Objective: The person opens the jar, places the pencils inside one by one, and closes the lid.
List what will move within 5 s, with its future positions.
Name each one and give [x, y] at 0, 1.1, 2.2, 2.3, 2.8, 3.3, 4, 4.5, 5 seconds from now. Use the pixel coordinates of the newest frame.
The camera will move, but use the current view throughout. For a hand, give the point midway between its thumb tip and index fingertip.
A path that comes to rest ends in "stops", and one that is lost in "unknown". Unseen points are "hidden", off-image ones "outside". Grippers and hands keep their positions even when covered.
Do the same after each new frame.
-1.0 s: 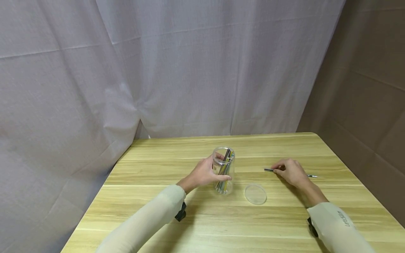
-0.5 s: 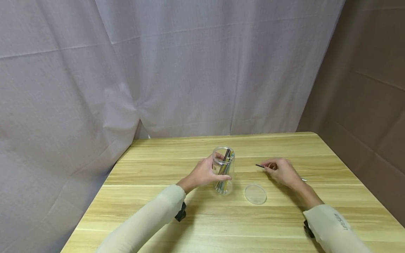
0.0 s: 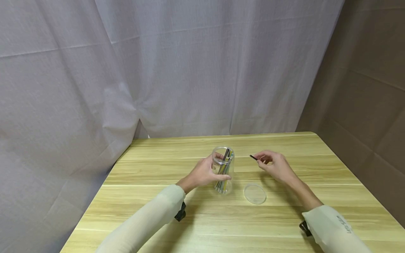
dark pencil: [271, 167] [255, 138] [229, 153] [228, 155] [225, 164] hidden hidden hidden hidden
clear round plastic jar lid: [255, 193] [255, 193] [255, 193] [255, 193] [255, 193] [255, 193] [255, 193] [254, 196] [257, 156]
right hand: [262, 160] [267, 128] [240, 147] [240, 149] [243, 154] [253, 156] [254, 192] [255, 193] [258, 156]

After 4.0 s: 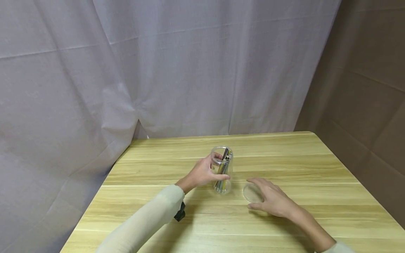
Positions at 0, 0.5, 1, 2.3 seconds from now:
clear round plastic jar lid: [254, 193] [252, 195] [255, 156] [222, 152]
right hand: [253, 191] [254, 193] [256, 156] [225, 155]

